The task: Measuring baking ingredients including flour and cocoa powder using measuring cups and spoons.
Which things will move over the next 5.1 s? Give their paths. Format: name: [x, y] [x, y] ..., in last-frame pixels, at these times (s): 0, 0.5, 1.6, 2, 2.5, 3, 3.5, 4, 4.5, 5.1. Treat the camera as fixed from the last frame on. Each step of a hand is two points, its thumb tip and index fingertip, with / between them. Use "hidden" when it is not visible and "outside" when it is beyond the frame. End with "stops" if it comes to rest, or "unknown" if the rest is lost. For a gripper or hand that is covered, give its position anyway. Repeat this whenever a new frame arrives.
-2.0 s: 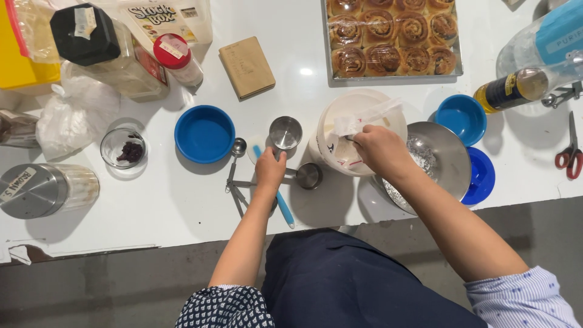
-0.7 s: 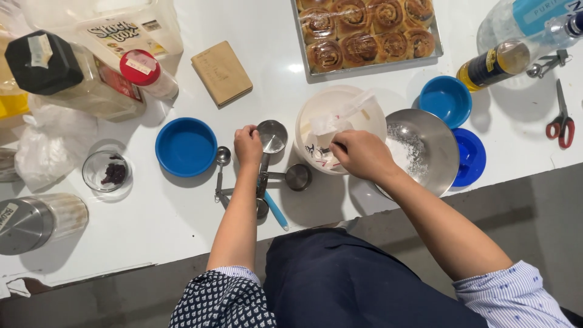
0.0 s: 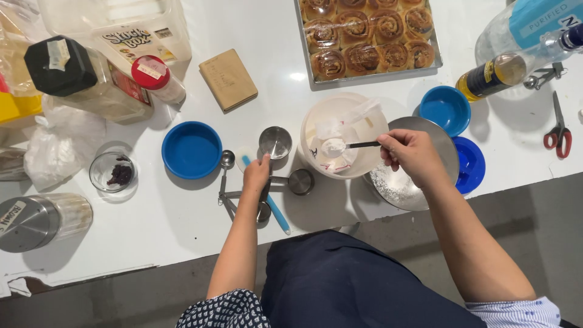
set of steel measuring cups: [278, 171] [271, 175] [237, 215] [227, 233] [228, 242] [239, 238] [230, 232] [230, 222] [227, 221] [235, 209]
metal spoon with black handle: [351, 146] [362, 138] [329, 154] [317, 160] [317, 160] [317, 160] [317, 160] [317, 160] [317, 160] hidden
left hand: [267, 154]/[265, 167] [264, 166]/[270, 169] [214, 183]/[224, 181] [201, 205]/[208, 195] [204, 216]/[203, 210] [205, 217]/[205, 215] [206, 218]/[207, 215] [206, 213]/[208, 209] [209, 208]/[210, 204] [213, 201]/[215, 198]
right hand: [381, 137]/[377, 146] [399, 136]/[391, 140] [311, 173]/[308, 169] [286, 224]/[266, 207] [287, 212]/[290, 205] [273, 183]/[281, 182] [263, 178]/[263, 168] [285, 203]/[274, 192] [286, 200]/[274, 192] [286, 172]/[272, 168]

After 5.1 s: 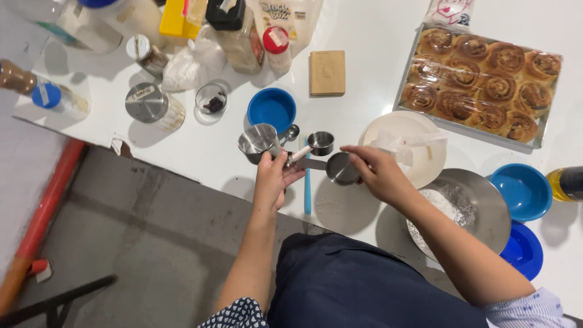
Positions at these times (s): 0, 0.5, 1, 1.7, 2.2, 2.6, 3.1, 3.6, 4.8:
set of steel measuring cups: [297, 155] [339, 164] [331, 157] [338, 165] [356, 170] [360, 172] [306, 165] [276, 165] [312, 171]
metal spoon with black handle: hidden hidden [395, 158] [395, 161] [425, 172] [416, 169] [399, 149] [399, 149] [396, 160]
left hand: [283, 152]/[285, 153] [319, 147]/[313, 148] [327, 147]/[327, 161] [334, 157]/[332, 170] [356, 162]/[353, 173] [362, 164]/[357, 175] [320, 164]/[312, 171] [283, 160]/[278, 167] [311, 167]/[307, 175]
right hand: [351, 159]/[341, 152] [340, 132]/[340, 128] [396, 170]/[406, 170] [405, 154]/[405, 162] [459, 175]/[449, 182] [424, 172]/[436, 169] [343, 142]/[349, 146] [339, 199]/[342, 197] [400, 153]/[401, 157]

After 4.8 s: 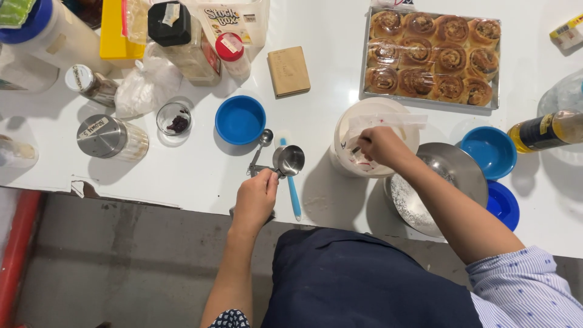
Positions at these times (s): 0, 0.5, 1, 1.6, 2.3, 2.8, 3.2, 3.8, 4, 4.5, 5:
set of steel measuring cups: [278, 178] [312, 176] [339, 175] [344, 172] [332, 168] [313, 174] [323, 169] [335, 167] [345, 170] [348, 167] [348, 166]
metal spoon with black handle: [356, 150] [387, 147] [406, 142] [406, 155] [389, 147] [354, 155] [376, 154] [421, 139] [422, 133] [406, 150] [407, 153]
left hand: [276, 174]/[273, 183] [310, 164]/[312, 174] [347, 153]/[348, 166] [352, 149]/[352, 163] [334, 155]/[337, 166] [310, 159]/[316, 171] [321, 155]/[325, 169] [339, 151]/[341, 164] [353, 150]/[356, 161] [355, 147]/[360, 157] [355, 148]/[358, 157]
right hand: [359, 143]/[361, 146] [418, 140]/[410, 144] [445, 152]/[433, 149] [420, 182]/[420, 169] [407, 142]/[404, 140] [359, 152]/[358, 154] [396, 141]/[391, 149] [461, 142]/[446, 142] [460, 147]/[448, 141] [419, 174]/[419, 159] [418, 180]/[417, 167]

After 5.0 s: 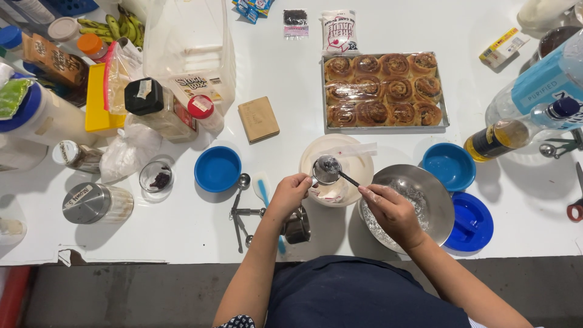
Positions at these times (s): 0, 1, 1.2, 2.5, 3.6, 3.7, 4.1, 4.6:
set of steel measuring cups: [309, 196] [308, 199] [308, 199] [309, 201] [313, 197] [310, 200] [305, 198] [296, 197]
metal spoon with black handle: [345, 176] [357, 170] [358, 169] [366, 167] [362, 163] [361, 164] [337, 175] [328, 182]
left hand: [311, 179]/[317, 185] [309, 184]/[316, 190] [309, 183]/[317, 186] [305, 190]/[300, 185] [305, 193]/[303, 190] [304, 193]/[302, 191] [298, 194]/[296, 190] [288, 192]/[287, 188]
right hand: [364, 198]/[359, 186] [382, 187]/[376, 179] [382, 185]/[376, 178] [392, 184]/[386, 176] [383, 189]/[381, 176] [382, 190]/[379, 178] [344, 177]/[343, 174] [335, 171]/[334, 175]

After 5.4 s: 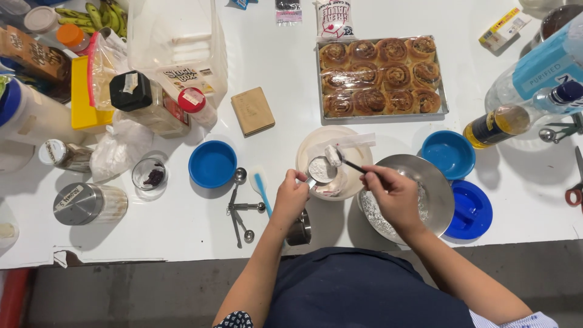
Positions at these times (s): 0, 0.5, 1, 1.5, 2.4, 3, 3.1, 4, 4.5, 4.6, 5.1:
set of steel measuring cups: [307, 197] [306, 194] [304, 194] [303, 195] [307, 194] [307, 194] [307, 194] [314, 186] [311, 184] [311, 184] [308, 189]
metal spoon with black handle: [347, 162] [337, 175] [352, 169] [344, 173] [314, 167] [317, 158] [317, 156] [319, 152] [307, 161] [307, 162] [311, 156]
left hand: [305, 185]/[304, 181] [303, 181]/[303, 178] [302, 182]/[300, 177] [300, 183]/[298, 177] [304, 181]/[301, 175] [303, 183]/[301, 180] [303, 182]/[301, 180] [311, 172]/[309, 168] [306, 172]/[304, 167] [306, 174]/[305, 169] [303, 176]/[299, 172]
right hand: [369, 175]/[364, 168] [355, 199]/[350, 187] [366, 183]/[363, 173] [357, 186]/[354, 178] [344, 184]/[344, 180] [342, 176]/[342, 174] [344, 174]/[344, 171] [344, 171]/[343, 168] [337, 180]/[335, 176] stops

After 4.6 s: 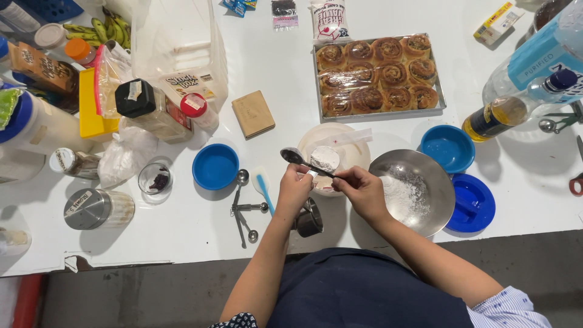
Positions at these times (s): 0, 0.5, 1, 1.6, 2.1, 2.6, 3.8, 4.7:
set of steel measuring cups: [313, 187] [310, 191] [299, 198] [299, 197] [313, 204] [360, 209] [375, 201] [268, 174]
metal spoon with black handle: [309, 165] [313, 159] [332, 150] [342, 179] [334, 179] [327, 179] stops
left hand: [309, 176]/[307, 171] [305, 179]/[302, 175] [293, 189]/[293, 185] [292, 189]/[292, 184] [310, 205]/[311, 197] [372, 217]/[377, 208] [367, 214]/[373, 194] [267, 173]/[270, 173]
right hand: [337, 181]/[335, 178] [338, 178]/[338, 176] [354, 170]/[354, 168] [357, 179]/[347, 175] [421, 161]/[417, 154] [445, 221]/[450, 208] [434, 215]/[454, 184] [428, 224]/[420, 218]

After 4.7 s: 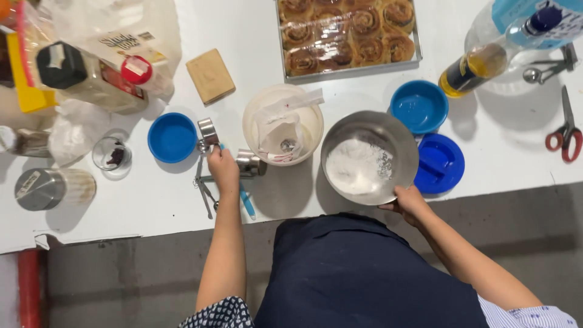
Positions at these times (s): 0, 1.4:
set of steel measuring cups: [226, 150] [231, 173]
white plastic tub with flour bag: [282, 125] [275, 135]
large steel mixing bowl: [370, 158] [351, 162]
right hand: [394, 190]/[389, 184] [319, 145]/[320, 137]

